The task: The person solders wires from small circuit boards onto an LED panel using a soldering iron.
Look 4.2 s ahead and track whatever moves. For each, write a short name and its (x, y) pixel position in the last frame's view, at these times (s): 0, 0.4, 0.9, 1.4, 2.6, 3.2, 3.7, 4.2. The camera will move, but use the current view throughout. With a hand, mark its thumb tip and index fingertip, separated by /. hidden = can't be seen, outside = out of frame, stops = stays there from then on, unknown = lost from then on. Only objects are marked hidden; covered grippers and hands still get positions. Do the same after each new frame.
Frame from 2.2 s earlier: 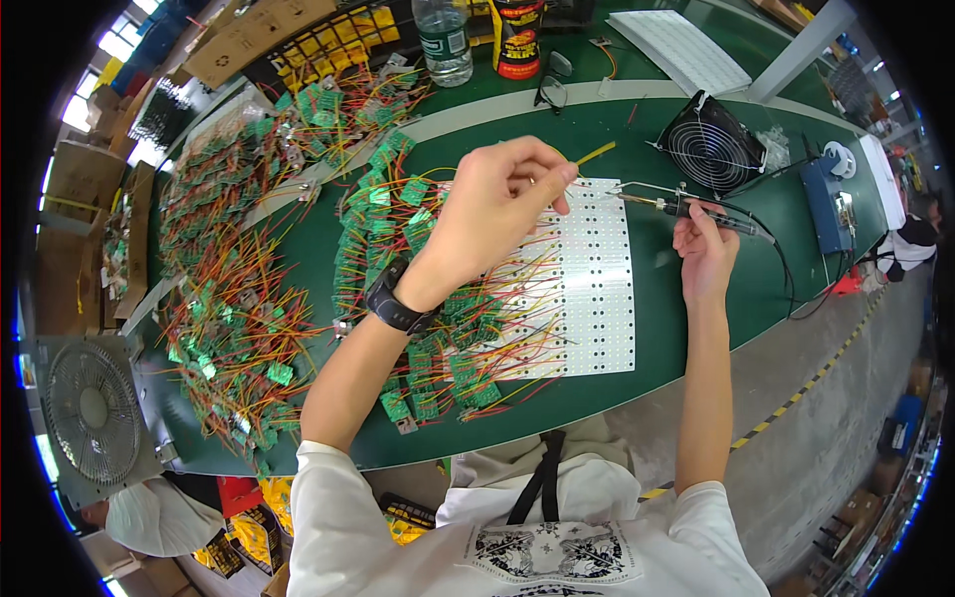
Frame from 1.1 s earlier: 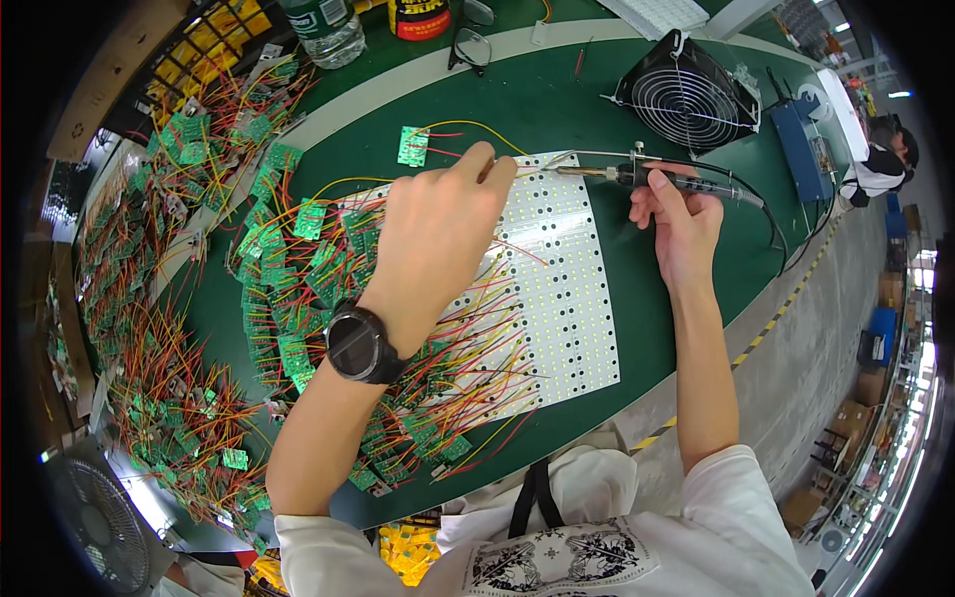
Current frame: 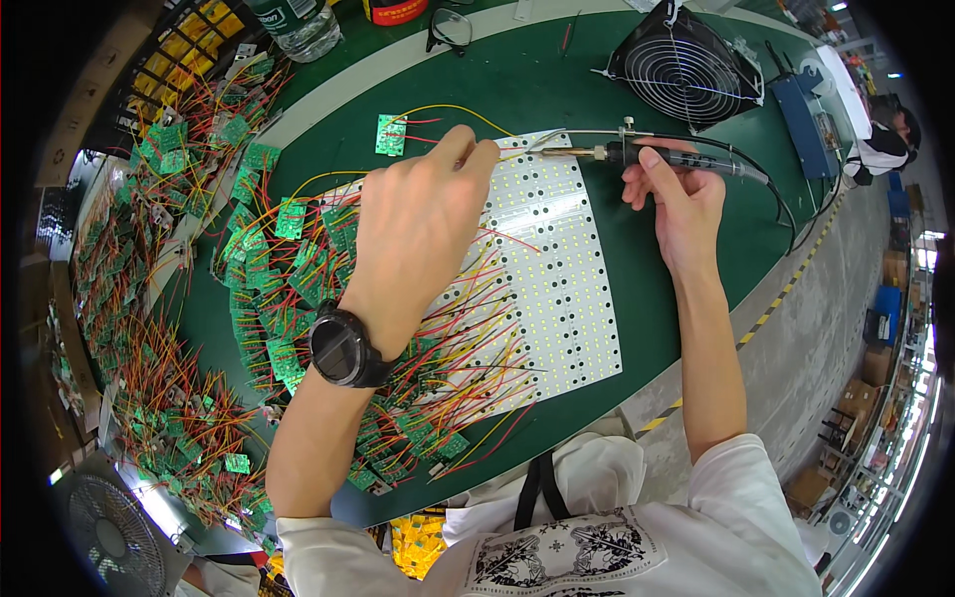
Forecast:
soldering iron: (657, 155) (661, 155) (666, 155) (670, 159) (662, 162) (661, 161) (669, 161) (685, 160)
left hand: (476, 175)/(472, 168) (486, 169)/(475, 166) (523, 182)/(515, 179) (505, 173)/(492, 175) (502, 178)/(493, 178) (500, 179)/(495, 173) (497, 180)/(491, 175) (501, 180)/(488, 182)
right hand: (645, 153)/(636, 141) (654, 153)/(643, 141) (660, 152)/(649, 141) (654, 153)/(643, 143) (648, 156)/(636, 144) (648, 156)/(639, 148) (658, 154)/(646, 145) (667, 154)/(657, 145)

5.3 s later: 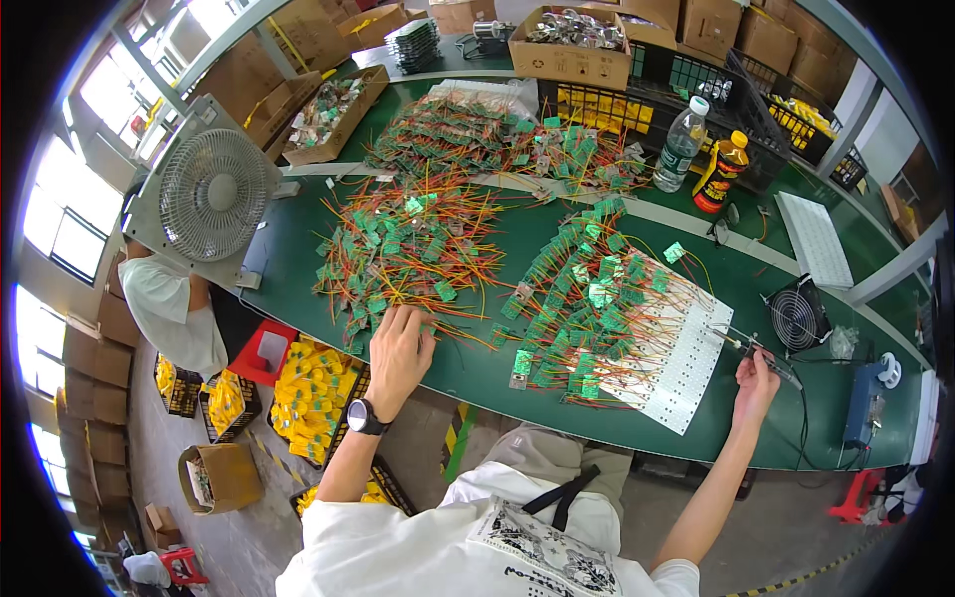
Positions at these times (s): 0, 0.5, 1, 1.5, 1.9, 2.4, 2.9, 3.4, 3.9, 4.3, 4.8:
soldering iron: (757, 354) (758, 355) (758, 357) (759, 357) (759, 357) (759, 357) (761, 360) (770, 365) (774, 364) (778, 364) (784, 354)
small green circuit board with wires: hidden hidden (449, 324) (452, 321) (462, 334) (467, 347) hidden hidden hidden hidden hidden
left hand: (424, 330)/(429, 322) (427, 330)/(423, 323) (416, 269)/(415, 273) (433, 297)/(443, 296) (446, 323)/(454, 311) (460, 323)/(465, 316) (631, 286)/(638, 278) (715, 293)/(714, 300) (705, 304)/(699, 303) stops

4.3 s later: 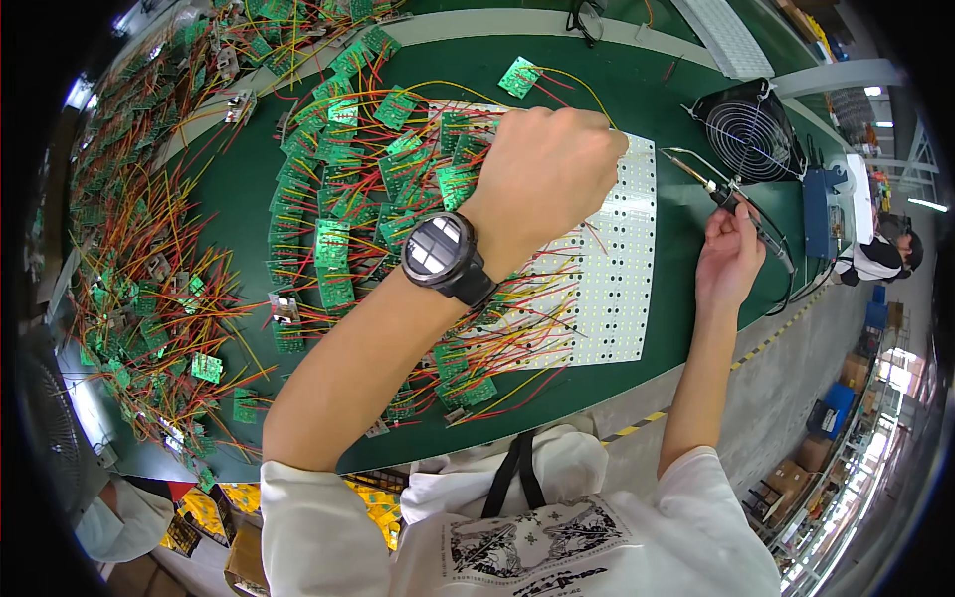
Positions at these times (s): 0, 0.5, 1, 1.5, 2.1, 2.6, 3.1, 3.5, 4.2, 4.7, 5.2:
soldering iron: (742, 210) (750, 197) (721, 201) (714, 203) (716, 201) (714, 201) (712, 200) (720, 200) (721, 205) (715, 209) hidden
left hand: (607, 155)/(601, 155) (603, 160)/(593, 156) (588, 161)/(587, 159) (581, 165)/(584, 160) (587, 162)/(592, 155) (588, 161)/(591, 155) (589, 163)/(591, 155) (591, 163)/(595, 153) (598, 194)/(596, 184) (591, 165)/(593, 161) (592, 167)/(594, 160)
right hand: (745, 208)/(735, 191) (744, 192)/(737, 179) (717, 198)/(711, 183) (709, 197)/(703, 184) (711, 196)/(702, 183) unknown

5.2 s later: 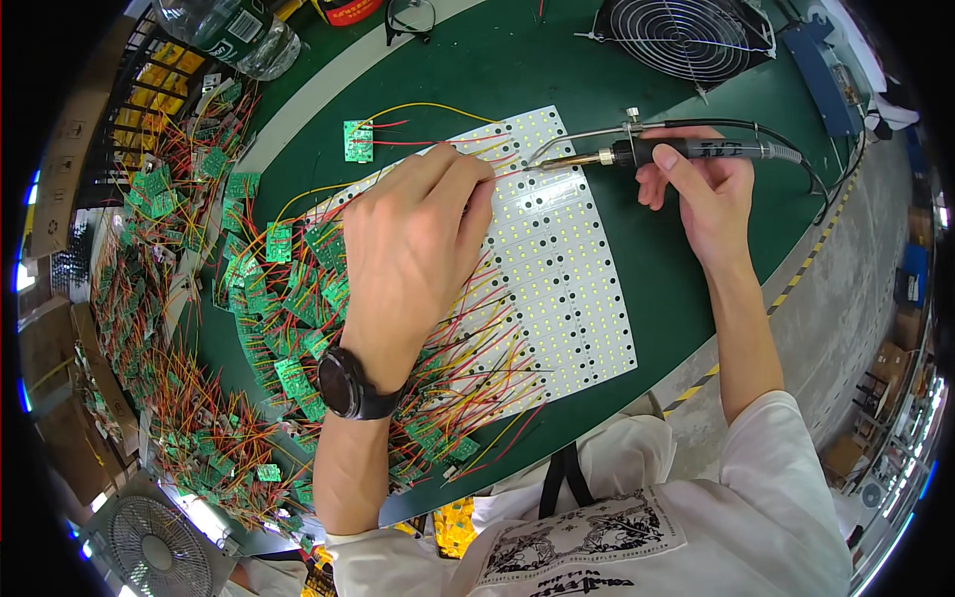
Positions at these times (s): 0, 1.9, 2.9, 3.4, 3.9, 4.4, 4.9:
soldering iron: hidden (679, 111) (678, 122) (689, 128) (693, 131) (683, 139) (678, 146)
small green circuit board with wires: hidden (274, 484) hidden hidden hidden (472, 235) (466, 235)
left hand: (481, 186)/(478, 179) (304, 501)/(295, 490) (441, 327)/(439, 295) (509, 204)/(505, 184) (522, 216)/(519, 203) (491, 215)/(490, 201) (484, 216)/(481, 201)

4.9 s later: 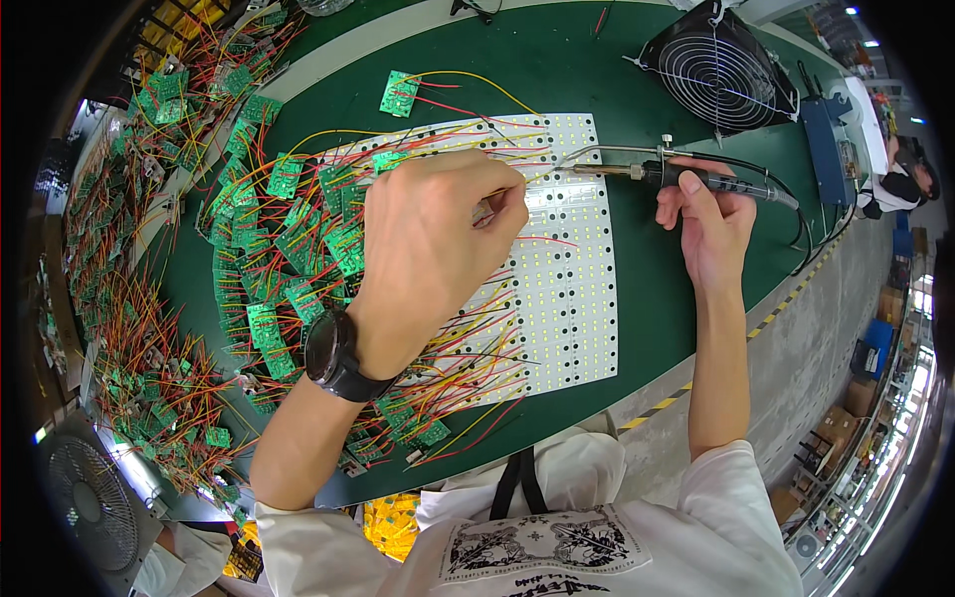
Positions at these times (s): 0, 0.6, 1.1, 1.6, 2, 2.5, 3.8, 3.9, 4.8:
soldering iron: (692, 178) (693, 177) (708, 176) (708, 182) (701, 185) (702, 185) (705, 186) (708, 185) (686, 149)
left hand: (508, 197)/(509, 181) (507, 196)/(507, 184) (533, 192)/(528, 175) (546, 216)/(535, 210) (529, 191)/(517, 186) (530, 188)/(518, 185) (524, 191)/(512, 188) (525, 189)/(513, 186) (516, 515)/(521, 515)
right hand: (685, 176)/(675, 156) (684, 177)/(673, 157) (707, 173)/(688, 155) (699, 178)/(685, 160) (698, 183)/(684, 163) (696, 185)/(682, 164) (700, 186)/(686, 164) (705, 184)/(689, 162) (684, 147)/(672, 135)

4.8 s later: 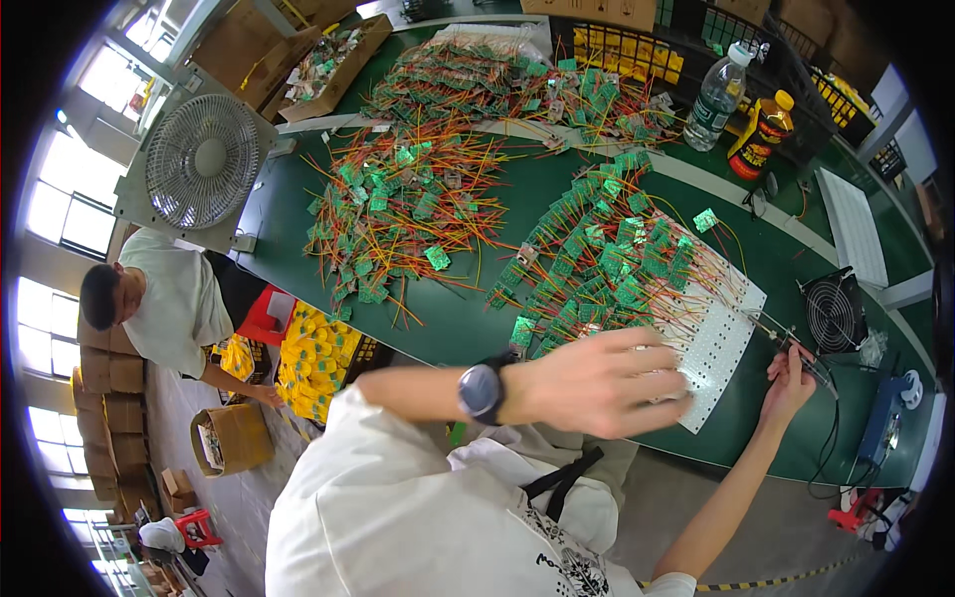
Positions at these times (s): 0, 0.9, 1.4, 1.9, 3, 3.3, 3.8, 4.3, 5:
small green circuit board with wires: hidden (373, 295) (409, 327) (459, 318) (474, 300) (474, 300) (474, 300) (479, 304) (467, 316)
left hand: (659, 408)/(675, 395) (381, 301)/(369, 288) (401, 315)/(411, 314) (448, 293)/(455, 282) (428, 269)/(426, 261) (412, 208)/(413, 204) (409, 186)/(401, 174) (476, 293)/(470, 273) (456, 288)/(465, 290)

